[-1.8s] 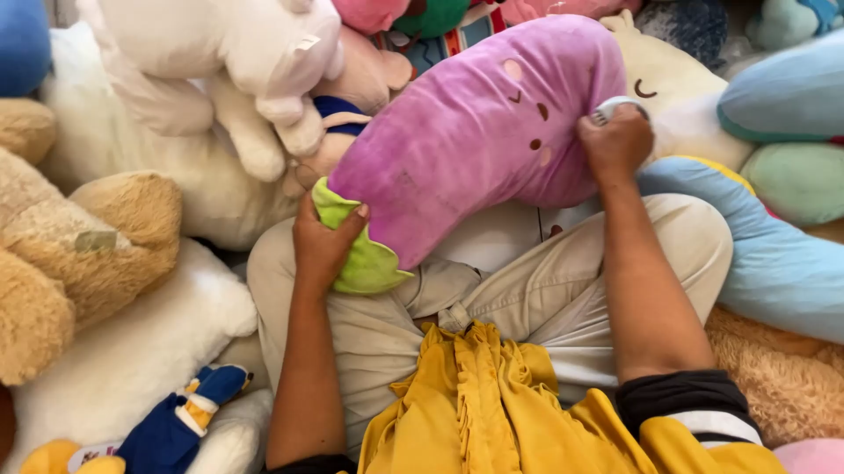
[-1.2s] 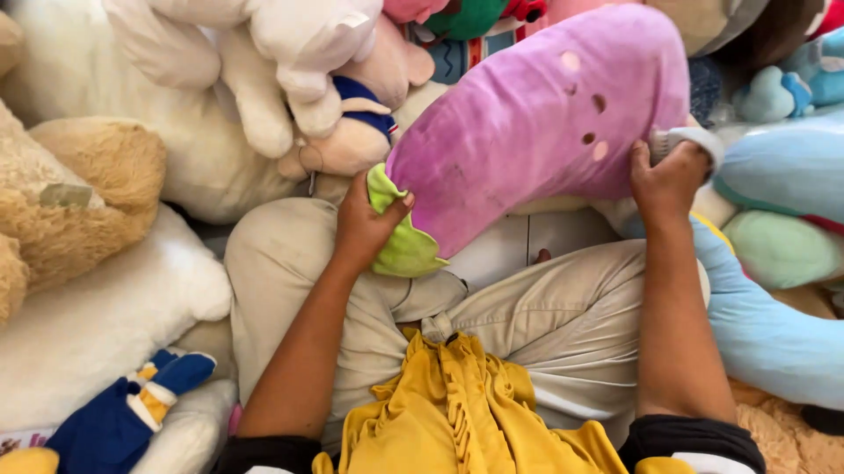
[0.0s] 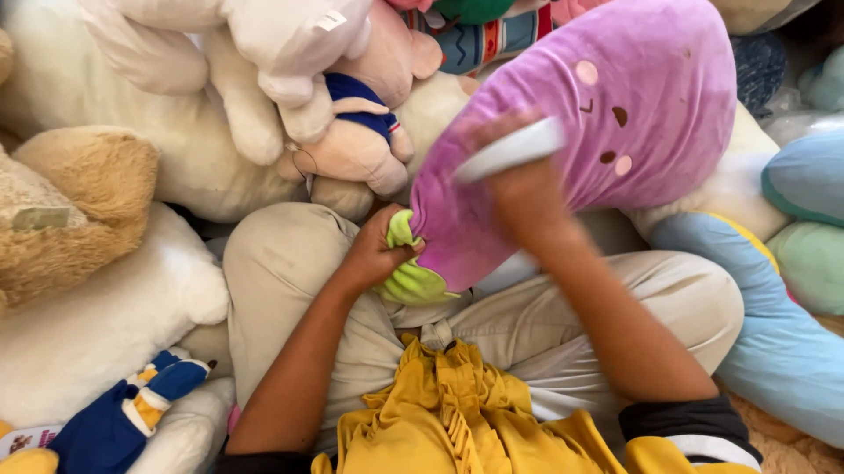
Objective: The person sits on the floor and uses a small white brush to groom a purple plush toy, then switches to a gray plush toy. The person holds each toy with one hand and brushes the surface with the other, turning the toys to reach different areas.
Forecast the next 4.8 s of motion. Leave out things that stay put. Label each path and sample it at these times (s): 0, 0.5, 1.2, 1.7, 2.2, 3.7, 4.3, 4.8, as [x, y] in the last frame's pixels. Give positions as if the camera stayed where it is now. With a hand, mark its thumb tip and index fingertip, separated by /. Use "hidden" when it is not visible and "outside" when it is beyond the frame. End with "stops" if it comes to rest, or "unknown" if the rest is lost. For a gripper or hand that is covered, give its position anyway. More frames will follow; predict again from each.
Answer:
purple eggplant plush toy: [574, 132] [566, 129] [560, 124] [562, 117] [539, 137] [518, 158] [523, 161] [528, 165]
small white brush: [509, 151] [492, 191] [524, 156] [528, 147] [584, 127] [401, 283] [430, 189] [414, 186]
left hand: [424, 246]/[413, 229] [418, 236]/[408, 215] [413, 230]/[402, 207] [412, 228]/[402, 205] [406, 283]/[388, 249] [372, 290]/[351, 245] [373, 295]/[344, 249] [371, 299]/[338, 252]
right hand: [493, 161]/[477, 145] [473, 190]/[465, 199] [508, 161]/[499, 142] [519, 154]/[513, 139] [561, 122]/[580, 91] [375, 285]/[355, 258] [417, 203]/[410, 204] [397, 206]/[394, 197]

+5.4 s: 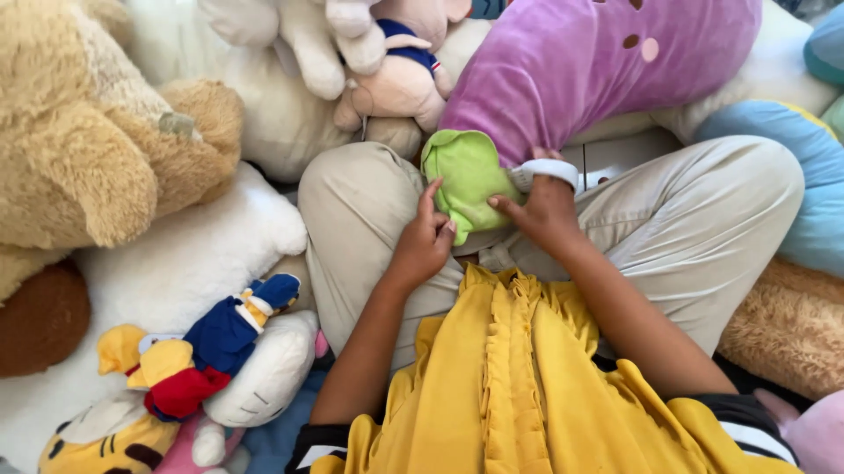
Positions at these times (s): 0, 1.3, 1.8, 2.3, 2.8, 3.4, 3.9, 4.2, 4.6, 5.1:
purple eggplant plush toy: [580, 68] [594, 61] [584, 57] [571, 53] stops
small white brush: [543, 174] [541, 178] [565, 158] [500, 146] [516, 153] [525, 123] [520, 120] [561, 105] [634, 63] [660, 33]
left hand: [452, 228]/[439, 177] [445, 145]/[433, 132] [459, 207]/[480, 169] [408, 182]/[437, 157] [404, 191]/[434, 162] [413, 194]/[439, 167] [413, 195]/[438, 171] [412, 191]/[437, 166] [412, 196]/[441, 170] [393, 211]/[439, 167]
right hand: [492, 199]/[533, 148] [496, 207]/[527, 152] [541, 190]/[553, 135] [481, 138]/[467, 118] [482, 158]/[466, 133] [507, 118]/[492, 103] [504, 115]/[489, 104] [540, 98]/[534, 84] [603, 59]/[627, 25] [644, 53]/outside

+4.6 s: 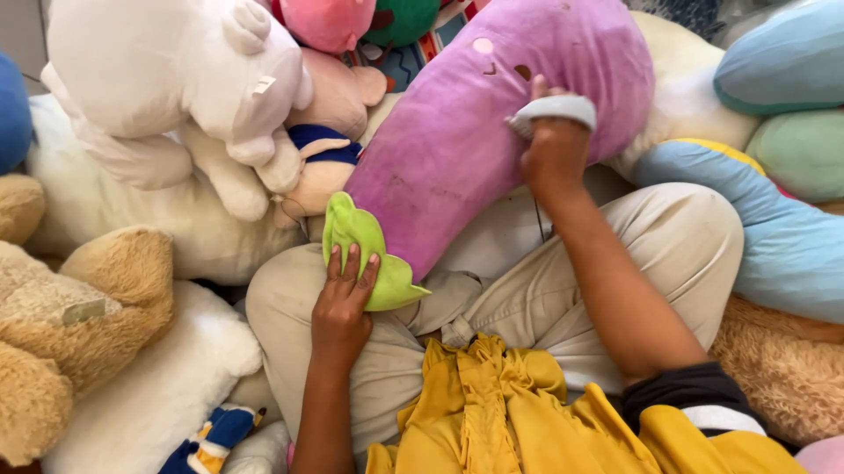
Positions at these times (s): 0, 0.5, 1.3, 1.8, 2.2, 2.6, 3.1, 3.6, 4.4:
purple eggplant plush toy: [483, 125] [482, 118] [488, 117] [497, 121] [508, 126] [513, 126] [498, 125] [516, 88] [470, 104]
small white brush: [554, 113] [574, 81] [629, 41] [651, 33] [536, 74] [478, 132] [636, 36] [687, 23] [623, 47]
left hand: [356, 287]/[377, 259] [342, 301]/[376, 256] [386, 299]/[380, 258] [464, 201]/[408, 140] [467, 219]/[421, 165] [469, 213]/[417, 164] [436, 175]/[378, 147] [427, 167]/[394, 153] [436, 149]/[361, 112]
right hand: [524, 113]/[538, 80] [563, 100]/[563, 40] [602, 78]/[628, 11] [626, 55]/outside [507, 81]/[505, 61] [467, 136]/[455, 121] [613, 61]/[636, 18] [659, 42]/outside [592, 77]/[613, 37]

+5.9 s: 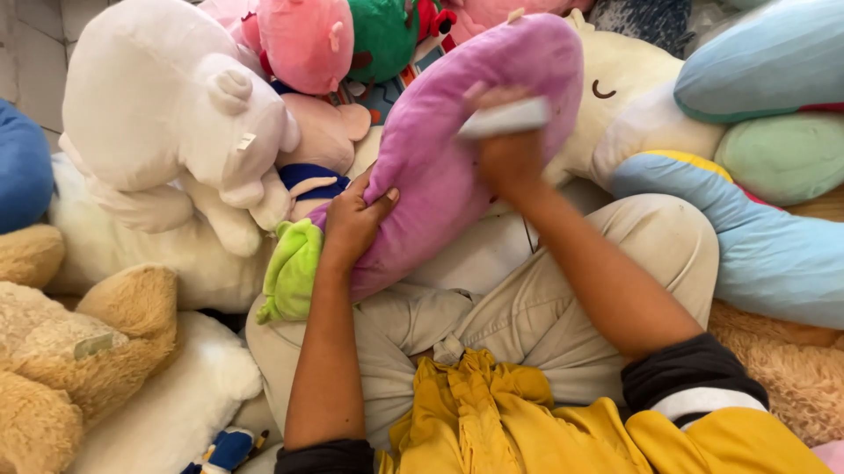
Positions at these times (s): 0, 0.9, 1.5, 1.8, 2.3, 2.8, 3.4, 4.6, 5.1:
purple eggplant plush toy: [442, 158] [459, 160] [467, 167] [444, 122] [491, 152] [473, 158] [476, 153] [501, 157] [517, 148]
small white brush: [505, 120] [433, 189] [631, 63] [612, 62] [654, 84] [645, 91] [484, 181] [463, 179] [481, 157]
left hand: [394, 193]/[385, 161] [393, 208]/[395, 186] [415, 213]/[402, 186] [352, 156]/[370, 132] [481, 242]/[496, 227] [323, 252]/[301, 241] [342, 253]/[337, 238] [369, 262]/[353, 250] [395, 272]/[366, 250]
right hand: [482, 106]/[472, 96] [403, 192]/[385, 180] [615, 85]/[631, 55] [594, 75]/[611, 52] [629, 76]/[622, 76] [624, 95]/[635, 93] [469, 189]/[462, 154] [444, 175]/[436, 165] [463, 165]/[460, 151]

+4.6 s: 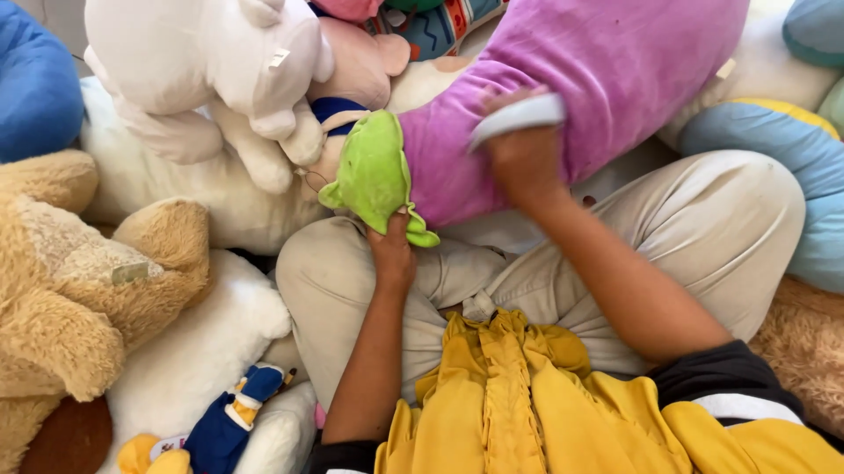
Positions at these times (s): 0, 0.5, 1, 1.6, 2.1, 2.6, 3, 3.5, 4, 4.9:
purple eggplant plush toy: [561, 99] [583, 87] [574, 95] [550, 120] [563, 120] [563, 127] [545, 129] [505, 148] [495, 149] [534, 122]
small white brush: [517, 120] [540, 95] [518, 136] [441, 233] [420, 231] [447, 246] [563, 134] [598, 90] [640, 47] [493, 159]
left hand: [405, 208]/[389, 195] [433, 220]/[403, 196] [376, 200]/[379, 185] [394, 217]/[375, 195] [399, 224]/[378, 202] [394, 221]/[377, 202] [373, 214]/[358, 199] [328, 223]/[317, 210] [312, 225]/[297, 212] [464, 203]/[425, 179]
right hand: [495, 115]/[487, 103] [517, 105]/[516, 88] [499, 142]/[487, 103] [430, 233]/[415, 216] [403, 228]/[393, 223] [433, 245]/[415, 224] [544, 144]/[545, 97] [568, 96]/[584, 52] [618, 67]/[632, 5] [464, 162]/[457, 144]

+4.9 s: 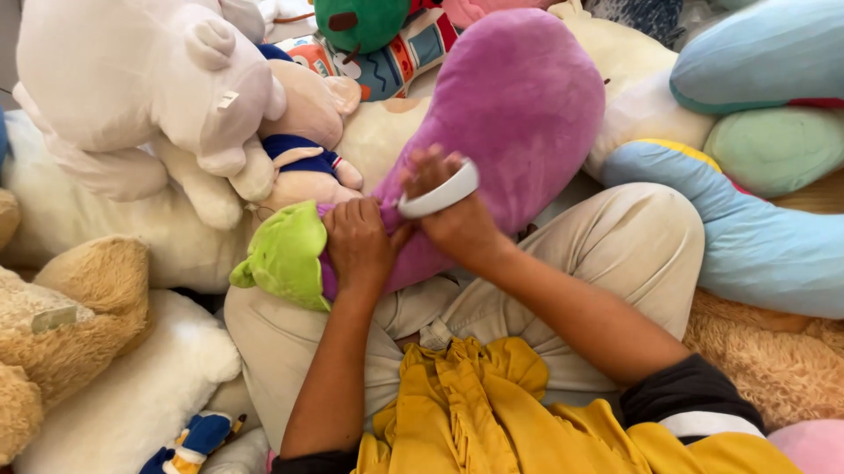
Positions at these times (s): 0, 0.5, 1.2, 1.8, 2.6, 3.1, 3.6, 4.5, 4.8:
purple eggplant plush toy: [475, 158] [476, 152] [459, 167] [457, 171] [463, 157] [462, 156] [452, 170] outside [563, 10]
small white brush: [438, 192] [443, 191] [527, 93] [580, 83] [459, 177] [450, 187] [558, 104] [642, 100] [588, 118]
left hand: [415, 234]/[376, 211] [425, 232]/[385, 225] [418, 223]/[378, 224] [401, 209]/[366, 213] [408, 211]/[368, 210] [400, 205]/[367, 212] [390, 189]/[364, 186] outside [430, 97]/[417, 62]
right hand: [412, 195]/[403, 178] [414, 197]/[406, 195] [499, 72]/[495, 78] [566, 96]/[585, 47] [428, 170]/[424, 158] [428, 183]/[422, 168] [521, 100]/[560, 71] [575, 99]/[680, 70] [621, 122]/[614, 61]

